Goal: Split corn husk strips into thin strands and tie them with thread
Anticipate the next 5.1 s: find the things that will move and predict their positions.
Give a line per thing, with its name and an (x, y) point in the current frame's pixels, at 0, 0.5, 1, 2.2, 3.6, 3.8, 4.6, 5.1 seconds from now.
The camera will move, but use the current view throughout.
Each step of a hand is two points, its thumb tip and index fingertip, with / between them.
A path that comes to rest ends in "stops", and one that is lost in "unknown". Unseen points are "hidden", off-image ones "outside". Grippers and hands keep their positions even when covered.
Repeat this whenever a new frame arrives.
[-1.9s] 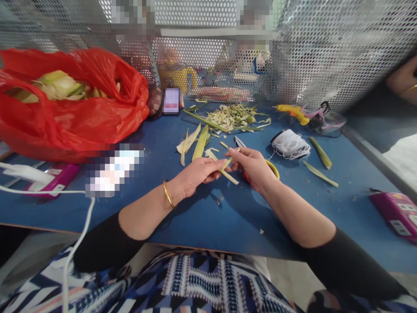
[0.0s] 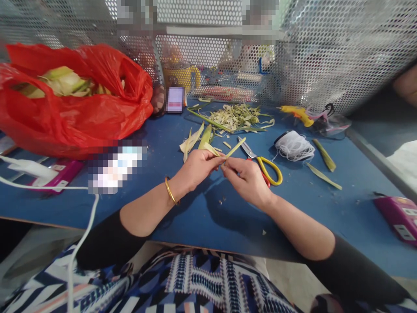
knotted thin corn husk strands: (223, 157) (223, 165) (223, 172) (224, 164) (217, 155) (219, 155) (227, 154) (236, 180)
spool of white thread: (293, 146) (293, 146) (293, 146) (293, 146) (293, 146) (293, 146) (293, 146) (310, 139)
right hand: (222, 167)/(231, 179) (228, 147)/(232, 163) (220, 162)/(222, 168) (236, 146)/(234, 146) (219, 166)/(218, 165) (223, 159)/(224, 168) (277, 141)/(276, 138) (291, 145)/(305, 136)

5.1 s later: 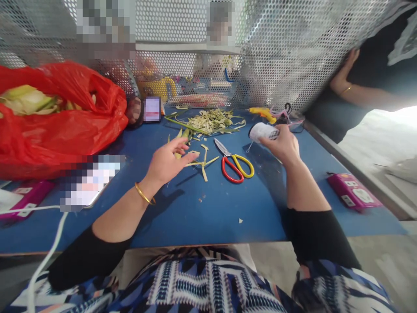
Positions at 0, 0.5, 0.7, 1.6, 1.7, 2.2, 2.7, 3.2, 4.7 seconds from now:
spool of white thread: (263, 133) (254, 137) (237, 149) (210, 131) (211, 131) (206, 129) (221, 142) (228, 150) (215, 138)
left hand: (197, 157)/(192, 144) (234, 151)/(226, 134) (234, 161)/(226, 143) (207, 137)/(209, 138) (208, 137)/(208, 139) (214, 141)/(207, 136) (224, 160)/(214, 136) (223, 165)/(221, 141) (217, 157)/(205, 125)
right hand: (258, 140)/(268, 132) (253, 127)/(249, 134) (244, 130)/(238, 142) (249, 132)/(252, 138) (252, 131)/(254, 138) (247, 136)/(250, 144) (249, 131)/(248, 128) (244, 136)/(243, 139) (250, 135)/(248, 134)

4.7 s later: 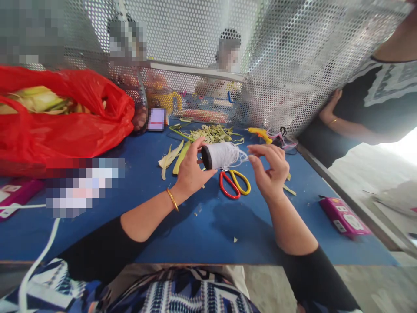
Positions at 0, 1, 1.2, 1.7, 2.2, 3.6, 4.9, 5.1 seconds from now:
spool of white thread: (219, 156) (223, 160) (223, 159) (220, 156) (231, 160) (227, 166) (236, 162) (235, 163)
left hand: (216, 171)/(208, 140) (211, 168)/(218, 142) (212, 168)/(218, 142) (208, 165)/(213, 140) (209, 167)/(228, 157) (215, 155)/(212, 158) (208, 150)/(207, 150) (224, 164)/(219, 161)
right hand: (249, 154)/(247, 153) (239, 157)/(239, 163) (239, 159)/(240, 164) (230, 164)/(231, 160) (249, 147)/(245, 147) (230, 173)/(233, 149) (239, 170)/(242, 146) (235, 173)/(239, 148)

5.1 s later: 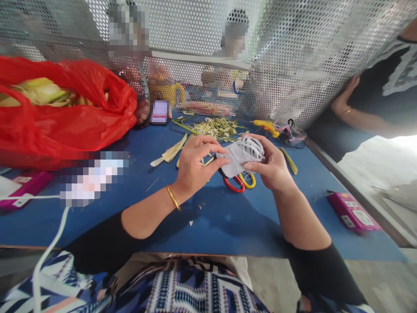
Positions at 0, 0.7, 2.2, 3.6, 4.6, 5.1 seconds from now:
spool of white thread: (240, 156) (238, 158) (260, 154) (272, 145) (266, 150) (267, 147)
left hand: (230, 157)/(224, 154) (219, 144)/(213, 150) (234, 176)/(225, 163) (230, 168)/(224, 177) (172, 113)/(173, 116) (153, 107)/(157, 107)
right hand: (241, 166)/(245, 140) (240, 167)/(243, 141) (271, 155)/(265, 139) (271, 138)/(281, 137) (265, 153)/(274, 141) (267, 150)/(275, 139)

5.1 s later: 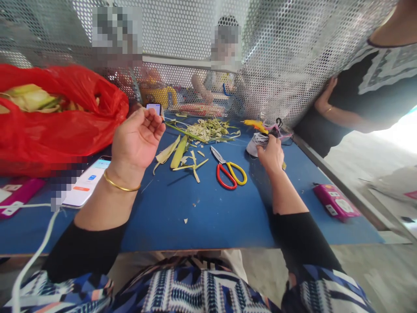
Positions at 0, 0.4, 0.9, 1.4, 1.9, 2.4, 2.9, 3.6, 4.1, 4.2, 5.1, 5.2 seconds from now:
scissors with red and yellow handles: (227, 169) (227, 169) (227, 169) (227, 169) (227, 169) (227, 169) (227, 169) (232, 174) (247, 203) (243, 202) (228, 201) (232, 200)
length of white thread: hidden hidden hidden hidden hidden (185, 181) (190, 186) (166, 191) stops
left hand: (144, 111)/(147, 110) (155, 128)/(154, 133) (153, 150)/(152, 155) (165, 166)/(162, 173) (158, 169)/(155, 174) (151, 170)/(145, 179) (150, 199)/(146, 208) (130, 211)/(128, 216) (131, 212)/(129, 220) stops
right hand: (257, 148)/(264, 138) (228, 148)/(224, 143) (234, 149)/(231, 155) (233, 186)/(235, 193) (267, 199)/(269, 205) (344, 118)/(347, 122) (277, 106)/(276, 110) (243, 187)/(238, 172) (242, 205)/(242, 204) (236, 197)/(235, 202) (212, 204)/(224, 206) (217, 203)/(226, 202)

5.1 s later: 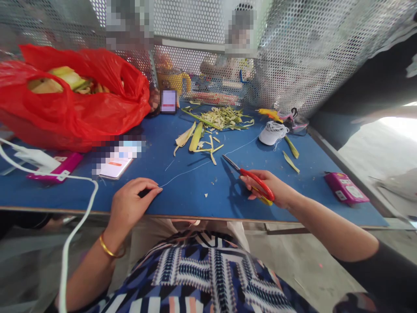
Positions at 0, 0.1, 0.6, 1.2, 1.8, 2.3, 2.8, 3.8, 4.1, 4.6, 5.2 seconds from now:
scissors with red and yellow handles: (248, 177) (251, 178) (264, 177) (267, 176) stops
flat pale corn husk strip: (291, 163) (291, 163) (291, 163) (291, 163) (289, 160) (252, 153) (216, 170) (216, 169) (220, 170) (219, 160) (221, 156)
length of white thread: (192, 170) (192, 169) (248, 174) (278, 154) (274, 168) stops
left hand: (160, 185)/(158, 192) (161, 185)/(159, 191) (231, 167)/(227, 173) (248, 142)/(247, 145) (251, 152)/(254, 142) (215, 177)/(217, 170) (175, 154)/(181, 147) (136, 147)/(143, 129) (219, 166)/(219, 166) (231, 158)/(220, 160) (227, 158)/(219, 156)
right hand: (234, 179)/(242, 184) (236, 180)/(242, 181) (260, 179)/(262, 178) (283, 163)/(286, 171) (297, 168)/(294, 172) (261, 162)/(258, 162) (227, 169)/(225, 175) (228, 171)/(226, 177) (225, 170)/(225, 176) (219, 150)/(222, 153) (220, 150)/(227, 153)

